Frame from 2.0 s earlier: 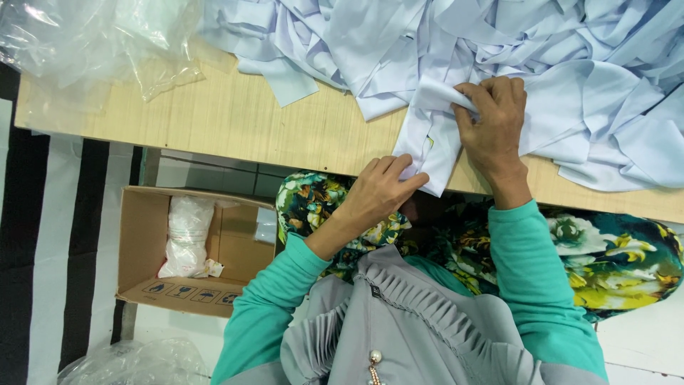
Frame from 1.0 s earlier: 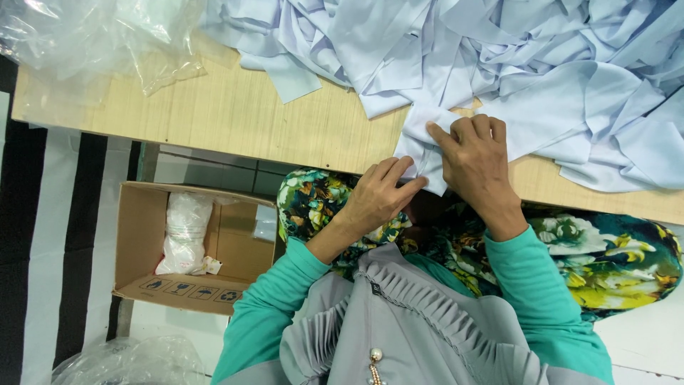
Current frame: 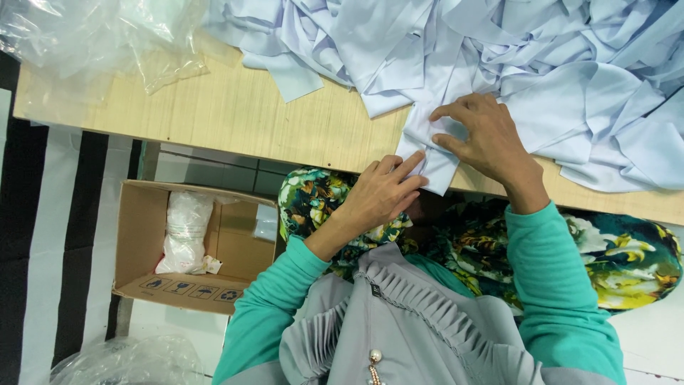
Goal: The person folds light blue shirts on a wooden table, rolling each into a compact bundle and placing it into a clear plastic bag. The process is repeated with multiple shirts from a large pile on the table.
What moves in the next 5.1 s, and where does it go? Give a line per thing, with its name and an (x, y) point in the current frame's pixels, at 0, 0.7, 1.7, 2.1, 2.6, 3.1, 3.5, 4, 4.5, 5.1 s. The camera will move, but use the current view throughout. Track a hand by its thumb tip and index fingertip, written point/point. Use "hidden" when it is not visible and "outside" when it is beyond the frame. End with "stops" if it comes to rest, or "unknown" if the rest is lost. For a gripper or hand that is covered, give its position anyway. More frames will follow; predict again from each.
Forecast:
light blue cloth bundle: (430, 148) (424, 151) (419, 157) (420, 159) (423, 162) (423, 162) (424, 160) (425, 160) (426, 157) (426, 152)
left hand: (418, 191)/(420, 181) (417, 191)/(422, 179) (411, 187)/(421, 179) (408, 191)/(422, 181) (402, 194)/(418, 183) (397, 185)/(409, 170) (402, 174)/(418, 166) (406, 175)/(410, 175) (411, 180)/(413, 163) (416, 143)/(419, 126)
right hand: (434, 137)/(434, 117) (432, 138)/(424, 115) (434, 175)/(419, 151) (435, 184)/(426, 156) (426, 188)/(423, 165) (427, 181)/(428, 158) (425, 177)/(423, 160) (422, 179)/(422, 184) (426, 178)/(425, 174) (442, 138)/(443, 132)

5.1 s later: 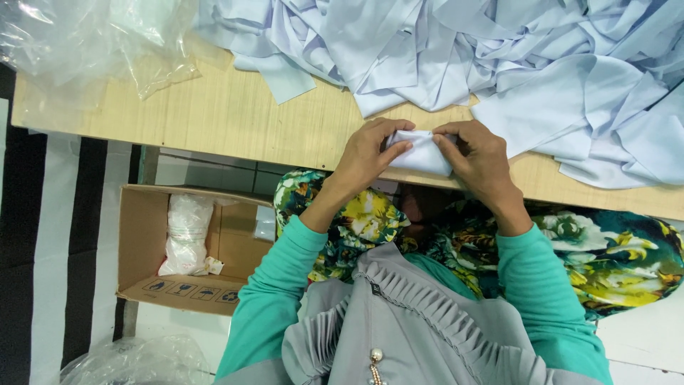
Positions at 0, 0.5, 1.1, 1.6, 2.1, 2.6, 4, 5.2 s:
light blue cloth bundle: (420, 152) (418, 153) (418, 151) (419, 151) (425, 153) (418, 148) (404, 137) (370, 136)
left hand: (410, 143)/(413, 125) (399, 132)/(400, 130) (393, 133)/(405, 123) (431, 173)/(425, 134) (429, 175)/(426, 134) (394, 159)/(401, 133) (404, 156)/(406, 110) (209, 97)/(202, 80)
right hand: (436, 137)/(438, 130) (432, 133)/(433, 131) (427, 129)/(430, 126) (432, 126)/(441, 124) (422, 172)/(430, 135) (435, 154)/(437, 130) (399, 159)/(409, 116) (241, 94)/(227, 81)

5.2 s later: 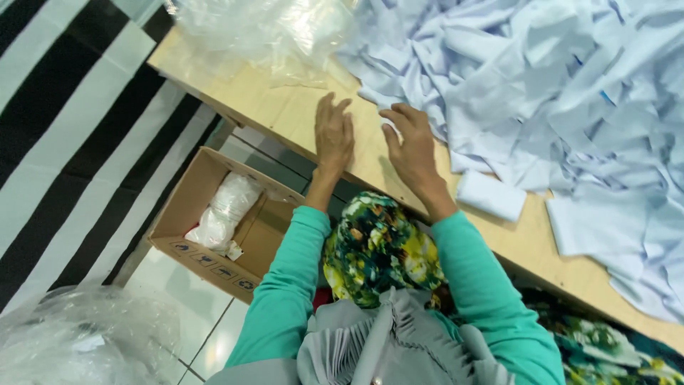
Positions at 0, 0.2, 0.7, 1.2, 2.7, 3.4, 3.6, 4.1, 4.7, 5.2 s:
light blue cloth bundle: (491, 196) (491, 196) (491, 196) (491, 196) (498, 209) (488, 220) (488, 223) (477, 207) (450, 205) (447, 194)
clear plastic bag: hidden hidden (327, 48) (342, 102) (379, 138) (374, 142) (375, 147) (386, 150) (388, 151) (381, 141)
left hand: (347, 115)/(349, 100) (332, 97)/(317, 75) (340, 69)/(332, 56) (335, 67)/(324, 52) (421, 196)/(423, 182) (415, 193)/(413, 188) (414, 188)/(411, 186) (426, 186)/(421, 185) (424, 186)/(423, 185) (438, 211)/(443, 173)
right hand: (385, 124)/(382, 111) (355, 100)/(354, 86) (359, 92)/(354, 87) (356, 139)/(358, 142) (500, 209)/(508, 194) (486, 224)/(495, 209) (487, 226)/(495, 211) (470, 208)/(478, 191) (447, 205)/(454, 191) (435, 191)/(445, 178)

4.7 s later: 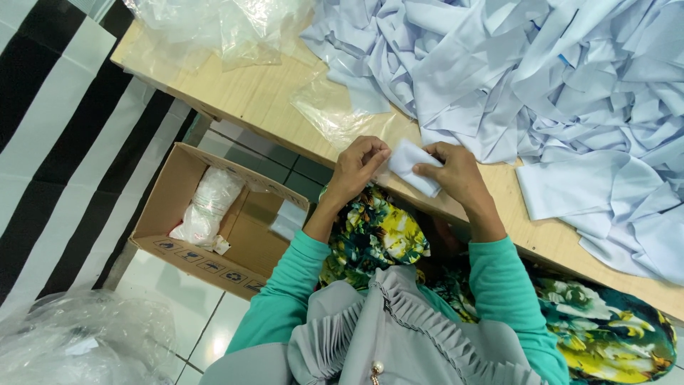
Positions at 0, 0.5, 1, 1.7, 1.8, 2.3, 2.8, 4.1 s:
light blue cloth bundle: (415, 167) (410, 156) (397, 142) (370, 120) (368, 120) (358, 113) (317, 98) (312, 92)
clear plastic bag: (347, 120) (339, 111) (328, 115) (318, 115) (318, 114) (321, 116) (309, 112) (324, 116)
left hand: (388, 151)/(388, 151) (406, 175)/(406, 136) (406, 187)/(405, 144) (408, 184)/(400, 135) (406, 182)/(399, 135) (364, 132)/(359, 101) (367, 137)/(362, 104) (333, 110)/(311, 94)
right hand: (413, 168)/(420, 154) (401, 156)/(410, 142) (409, 148)/(414, 131) (402, 129)/(409, 100) (401, 128)/(409, 101) (394, 129)/(418, 86) (388, 81)/(387, 73) (374, 124)/(390, 88)

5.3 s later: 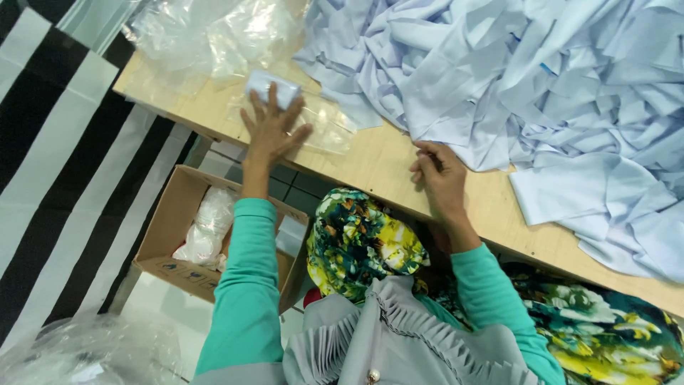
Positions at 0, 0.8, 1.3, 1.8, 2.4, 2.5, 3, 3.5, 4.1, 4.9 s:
clear plastic bag: (299, 115) (285, 106) stops
light blue fabric piece: (561, 190) (581, 195) (606, 188) outside (679, 146) (679, 146) (679, 146) (679, 146) (679, 146) hidden
light blue fabric piece with dark trim: hidden hidden hidden hidden hidden hidden (488, 14) (493, 35) (496, 48) (642, 153)
left hand: (315, 129)/(303, 99) (493, 161)/(513, 136) (530, 186)/(535, 176) (487, 130)/(499, 122) (471, 127)/(484, 118) (465, 119)/(479, 111) (460, 110)/(458, 79) (465, 105)/(440, 76) (497, 144)/(508, 141) (526, 204)/(538, 188)
right hand: (422, 156)/(417, 144) (627, 169)/(636, 156) (642, 154)/(638, 149) outside (499, 29)/outside (471, 29)/outside (490, 101)/(490, 84) (515, 152)/(538, 167) (519, 17)/(521, 15) outside

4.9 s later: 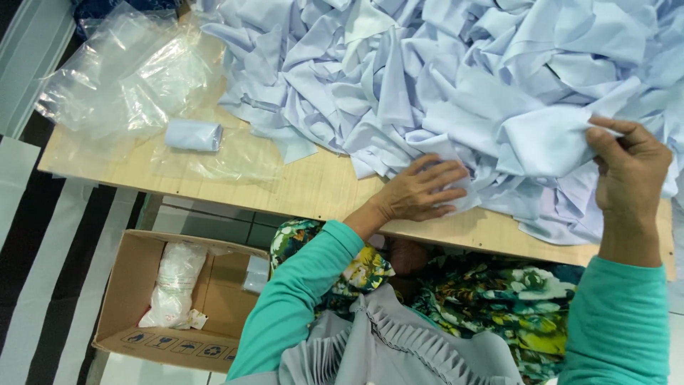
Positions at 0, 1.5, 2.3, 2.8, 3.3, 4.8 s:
light blue fabric piece with dark trim: (545, 141) (491, 172) (470, 193) (420, 227) (433, 199) (430, 201)
left hand: (456, 209)/(464, 191) (424, 165)/(436, 153) (417, 159)/(422, 156) (341, 199)/(346, 191) (357, 175)/(352, 161) (356, 167)/(348, 146)
right hand: (588, 128)/(595, 122) (575, 161)/(582, 166) (529, 198)/(528, 191) (506, 222)/(506, 223) (521, 182)/(511, 160) (512, 192)/(517, 178)

